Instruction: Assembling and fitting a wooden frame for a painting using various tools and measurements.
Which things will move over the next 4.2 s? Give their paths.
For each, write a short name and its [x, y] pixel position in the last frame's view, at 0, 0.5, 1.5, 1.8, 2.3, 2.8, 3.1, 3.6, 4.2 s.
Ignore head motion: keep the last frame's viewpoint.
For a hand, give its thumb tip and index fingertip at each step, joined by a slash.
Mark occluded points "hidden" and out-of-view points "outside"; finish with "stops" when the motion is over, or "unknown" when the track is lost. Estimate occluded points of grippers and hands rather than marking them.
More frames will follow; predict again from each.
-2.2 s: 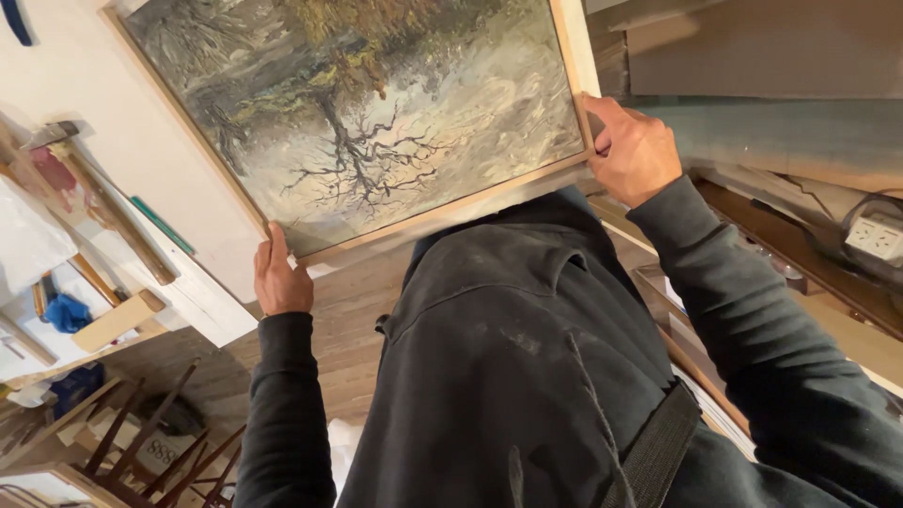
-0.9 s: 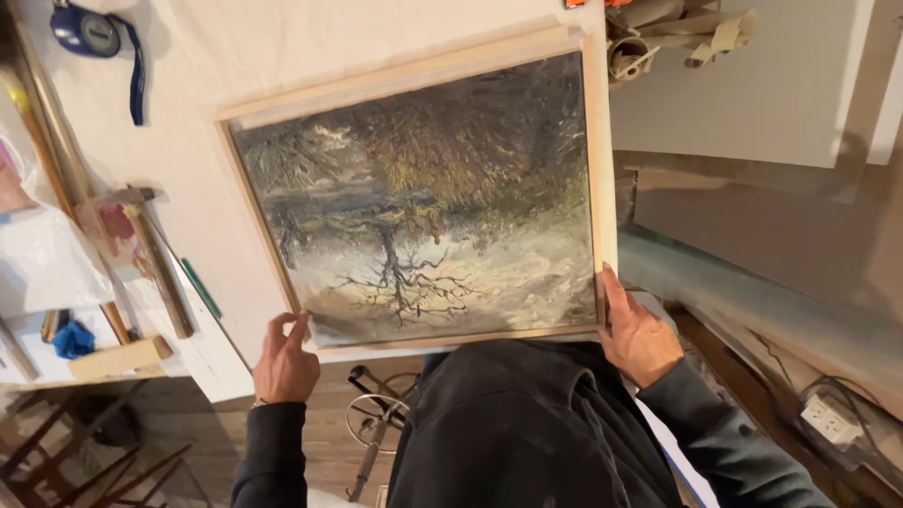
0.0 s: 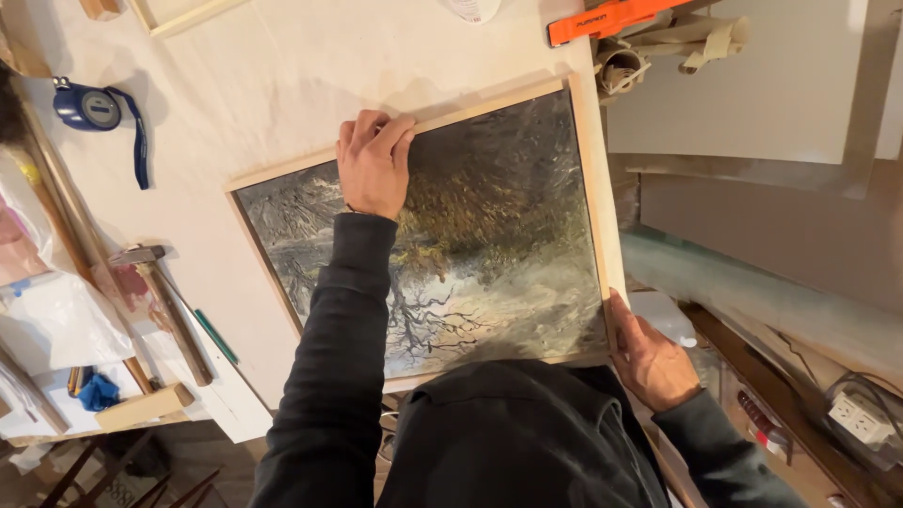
landscape painting with bare tree: [427, 237] [397, 215] [382, 213] [383, 211] [455, 241] [426, 264] [429, 273] [433, 277] [436, 278]
L-shaped wooden frame half: [262, 265] [260, 258] [257, 264] [254, 263] [259, 235] [259, 235] [282, 252] [290, 251] [291, 248]
L-shaped wooden frame half: [564, 360] [569, 348] [574, 350] [574, 347] [575, 336] [469, 367] [470, 361] [471, 358] [476, 363]
left hand: [409, 133]/[411, 121] [548, 127]/[577, 71] [547, 119]/[567, 81] [547, 118]/[568, 81] [500, 179]/[498, 137] [353, 387]/[307, 371] [351, 375]/[318, 364] [349, 371]/[326, 362] [352, 376]/[328, 367]
right hand: [614, 348]/[616, 291] [606, 342]/[609, 283] [605, 341]/[605, 286] [602, 340]/[602, 285] [606, 327]/[608, 273] [606, 348]/[604, 289] [609, 353]/[608, 294] [605, 355]/[610, 299] [610, 357]/[615, 302]

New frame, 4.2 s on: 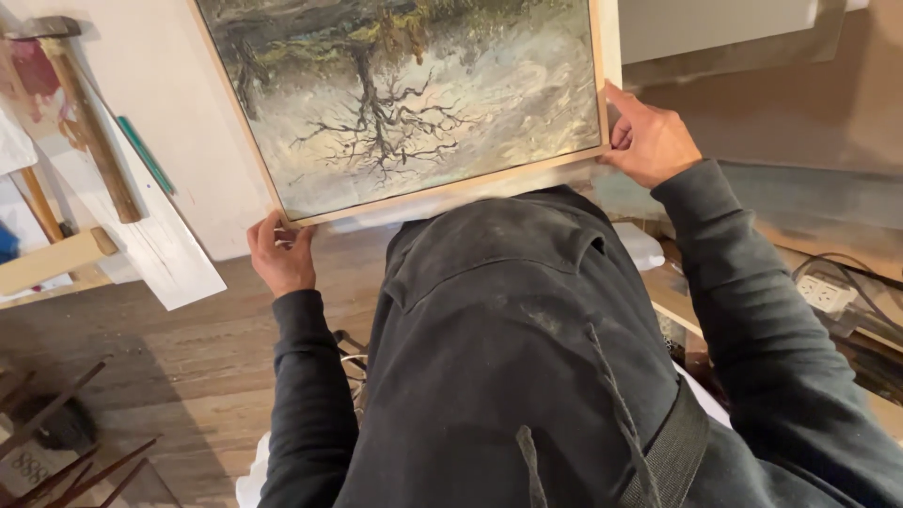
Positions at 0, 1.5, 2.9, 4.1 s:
landscape painting with bare tree: [406, 71] [407, 81] [388, 36] [388, 52]
L-shaped wooden frame half: [234, 104] [235, 109] [241, 86] [224, 94]
left hand: [310, 227]/[281, 211] [313, 234]/[272, 197] [300, 218]/[280, 196] [276, 200]/[267, 193]
right hand: [602, 155]/[608, 80] [600, 161]/[607, 83] [607, 140]/[619, 86] [613, 111]/[620, 89]

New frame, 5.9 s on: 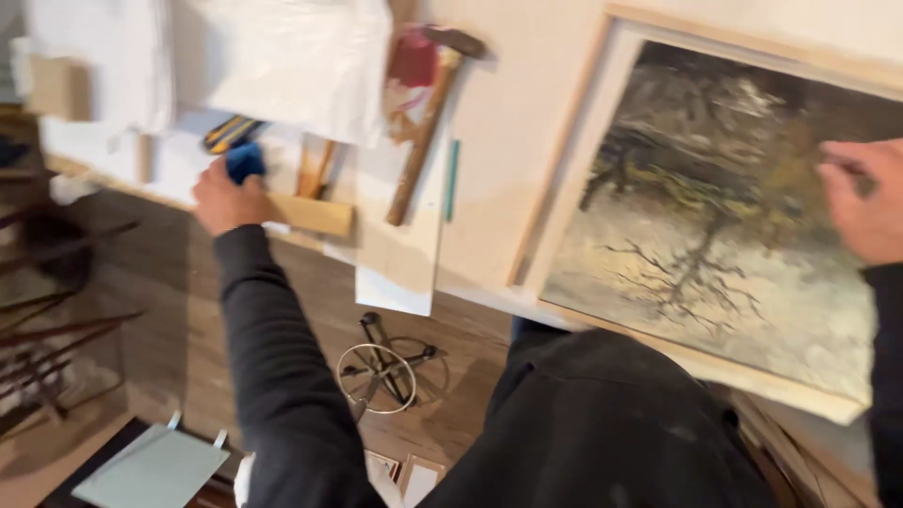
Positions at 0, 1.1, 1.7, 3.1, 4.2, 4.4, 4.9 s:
blue cloth: [244, 161] [628, 181] [637, 159] [634, 264] [665, 275] [693, 291] [705, 287]
left hand: [252, 176]/[227, 158] [582, 174]/[598, 158] [606, 211]/[624, 188] [559, 211]/[580, 201] [583, 205]/[585, 176] [620, 268]/[622, 215] [663, 296]/[666, 267]
right hand: [831, 178]/[838, 172] [659, 184]/[654, 153] [697, 188]/[649, 172] [707, 261]/[688, 242] [676, 304]/[658, 287] [685, 299]/[674, 278] [683, 293]/[673, 275]

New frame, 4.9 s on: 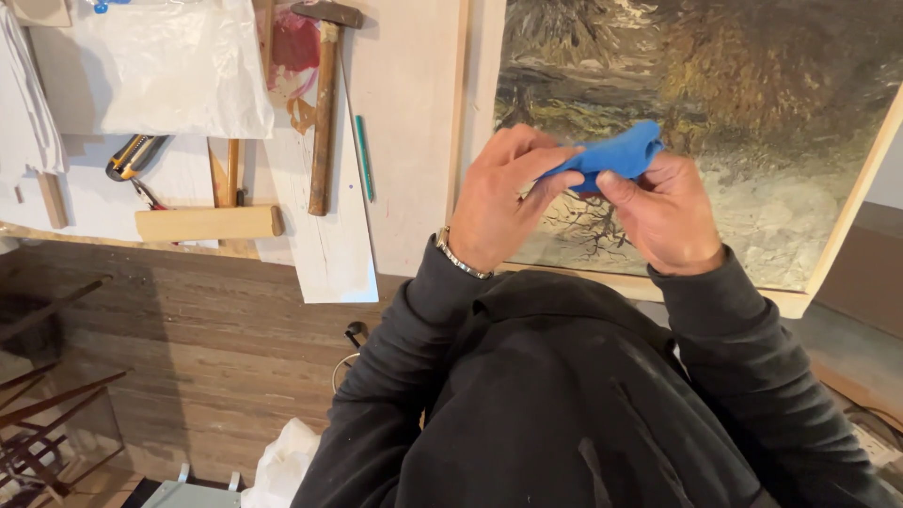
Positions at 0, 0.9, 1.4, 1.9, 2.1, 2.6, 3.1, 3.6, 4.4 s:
L-shaped wooden frame half: [459, 92] [459, 92] [459, 92] outside [478, 4] [478, 6] [483, 21] outside outside
blue cloth: [610, 158] [562, 139] [545, 64] outside outside outside outside outside outside
left hand: [579, 187]/[573, 154] [531, 103]/[524, 111] [484, 17]/[490, 27] outside outside stops
right hand: [605, 181]/[593, 167] [579, 73]/[538, 86] outside outside outside outside outside outside outside

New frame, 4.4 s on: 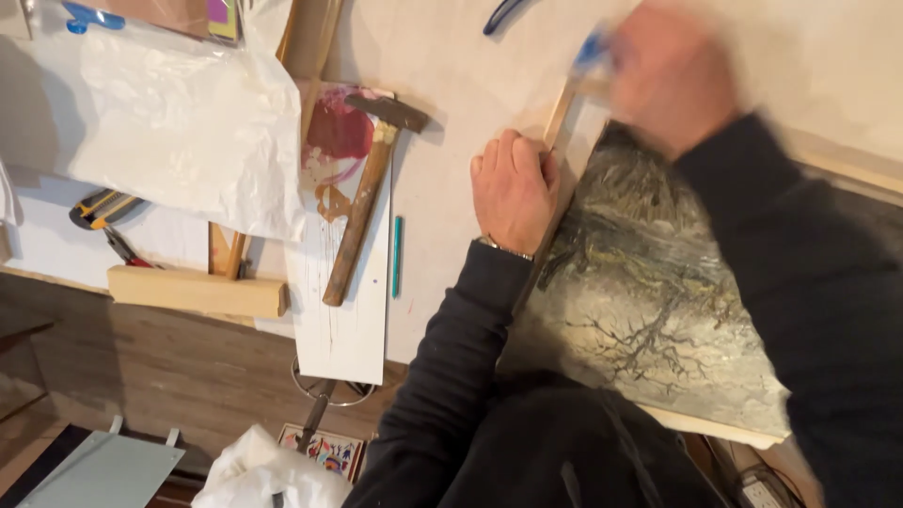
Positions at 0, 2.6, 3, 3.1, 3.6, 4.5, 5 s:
L-shaped wooden frame half: [557, 120] [604, 370] stops
L-shaped wooden frame half: [691, 422] [691, 422] [691, 422] [691, 422] [663, 426] [631, 384] [623, 378]
blue cloth: [593, 51] [324, 413] stops
paint-stained white board: [353, 254] [419, 294] [426, 341] stops
left hand: [550, 150]/[541, 148] [306, 340]/[324, 303] [294, 354]/[312, 347] [333, 373]/[320, 366] [506, 402]/[499, 391] [508, 399]/[516, 386] [505, 390]/[510, 380]

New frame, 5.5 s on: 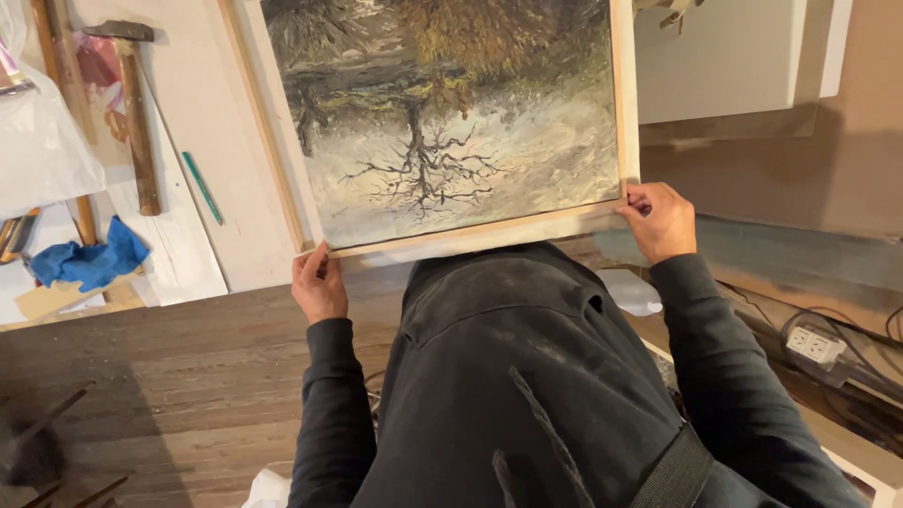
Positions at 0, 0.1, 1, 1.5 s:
left hand: [332, 257]/[325, 241] [332, 258]/[325, 242] [334, 267]/[324, 243] [296, 241]/[309, 248]
right hand: [617, 208]/[628, 191] [617, 208]/[628, 191] [619, 195]/[624, 181] [636, 177]/[629, 169]

